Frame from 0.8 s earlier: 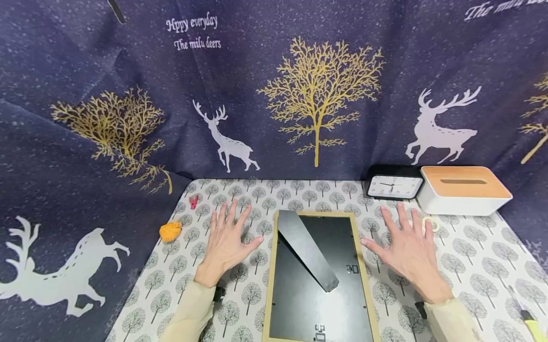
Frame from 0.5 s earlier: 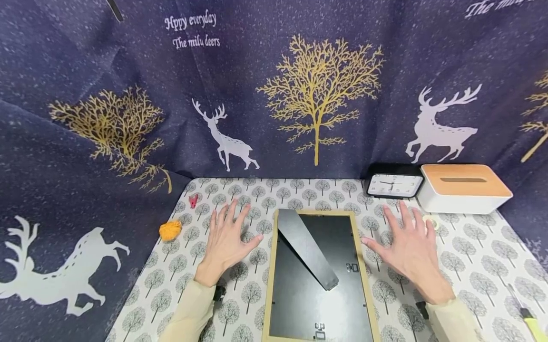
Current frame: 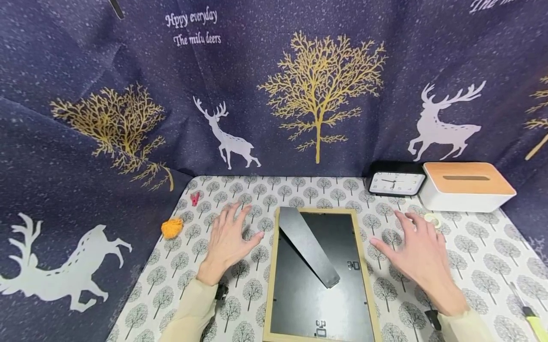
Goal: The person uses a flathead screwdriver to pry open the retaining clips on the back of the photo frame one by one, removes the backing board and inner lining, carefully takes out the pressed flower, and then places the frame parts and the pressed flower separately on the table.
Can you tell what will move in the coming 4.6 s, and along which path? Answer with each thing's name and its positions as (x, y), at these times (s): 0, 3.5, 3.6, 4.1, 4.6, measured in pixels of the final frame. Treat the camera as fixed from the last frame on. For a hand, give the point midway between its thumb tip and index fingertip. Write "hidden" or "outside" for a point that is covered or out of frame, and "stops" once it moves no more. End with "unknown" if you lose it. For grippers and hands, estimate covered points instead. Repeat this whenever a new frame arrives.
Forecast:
yellow and black flathead screwdriver: (529, 313) (464, 274) (451, 273) (405, 265) (357, 275)
left hand: (255, 220) (275, 253) stops
right hand: (383, 225) (478, 287) (463, 282) (414, 269) (360, 280)

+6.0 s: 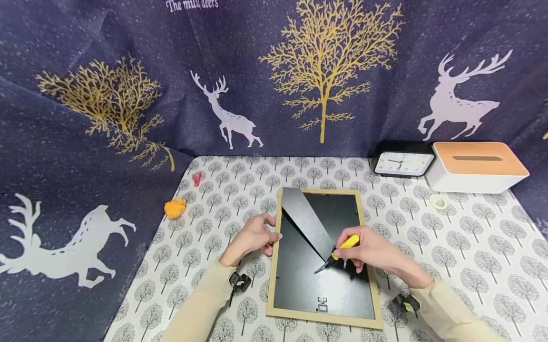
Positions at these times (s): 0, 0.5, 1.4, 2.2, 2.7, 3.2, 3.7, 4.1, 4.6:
yellow and black flathead screwdriver: (334, 257) (334, 253) (318, 261) (315, 264) stops
left hand: (278, 234) (278, 233) (278, 227) (279, 222) stops
right hand: (336, 257) (331, 251) (314, 258) (309, 260) stops

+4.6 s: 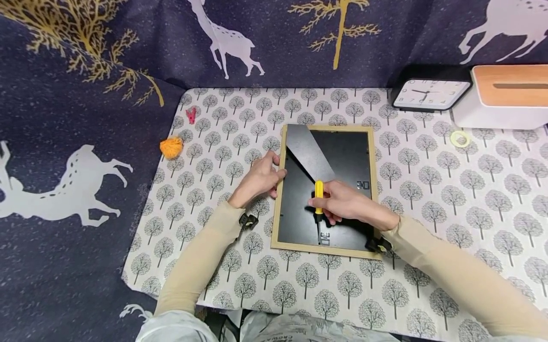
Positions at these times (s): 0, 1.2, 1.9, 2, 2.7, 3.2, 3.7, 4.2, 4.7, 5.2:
yellow and black flathead screwdriver: (319, 212) (318, 214) (318, 214) (319, 214) (318, 217) (320, 244) (321, 217) (317, 219) (324, 244) (331, 227)
right hand: (313, 208) (312, 211) (312, 211) (313, 210) (313, 219) (312, 247) (314, 214) (315, 227) (317, 251) (324, 234)

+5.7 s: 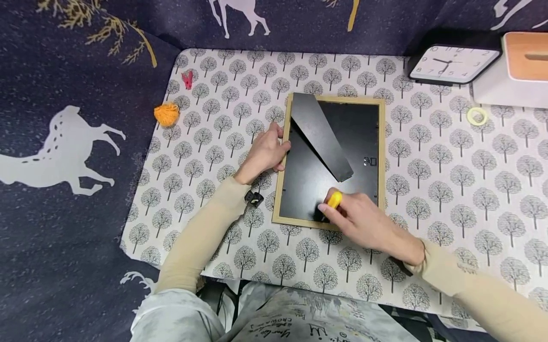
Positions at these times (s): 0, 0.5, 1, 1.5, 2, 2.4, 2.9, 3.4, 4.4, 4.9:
yellow and black flathead screwdriver: (330, 206) (328, 196) (314, 195) (313, 195) (306, 191) (296, 187) (303, 189) (308, 191) (325, 160) (316, 139)
right hand: (324, 213) (327, 202) (312, 196) (311, 197) (307, 197) (301, 194) (275, 194) (304, 193) (324, 166) (315, 141)

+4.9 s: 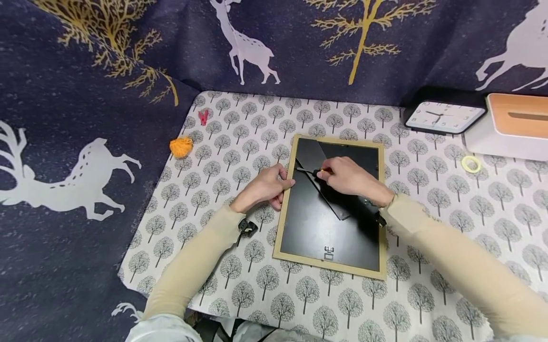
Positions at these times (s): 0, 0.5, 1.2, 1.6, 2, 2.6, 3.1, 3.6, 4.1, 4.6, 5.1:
yellow and black flathead screwdriver: (319, 174) (320, 171) (320, 171) (318, 170) (313, 165) hidden hidden (338, 145) (368, 168) (359, 168) (354, 170)
left hand: (290, 183) (290, 180) (292, 176) (292, 177) (293, 178) (292, 176) (291, 179) (293, 177) (294, 177) (294, 177) (293, 170)
right hand: (319, 176) (319, 174) (318, 173) (317, 172) (322, 169) (292, 158) (279, 157) (333, 149) (366, 168) (354, 168) (349, 166)

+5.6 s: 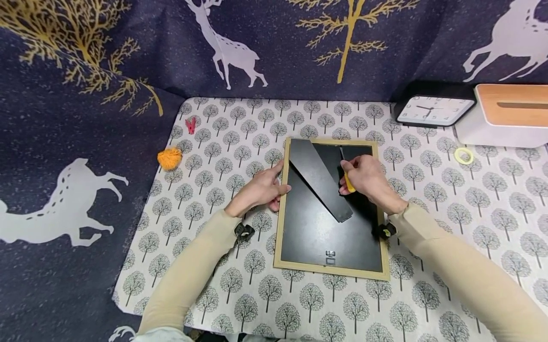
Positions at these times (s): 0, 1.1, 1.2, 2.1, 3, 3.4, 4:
yellow and black flathead screwdriver: (346, 170) (346, 170) (346, 169) (344, 170) (346, 170) (346, 168) (352, 146)
right hand: (341, 166) (339, 169) (339, 169) (338, 171) (339, 171) (339, 168) (348, 143)

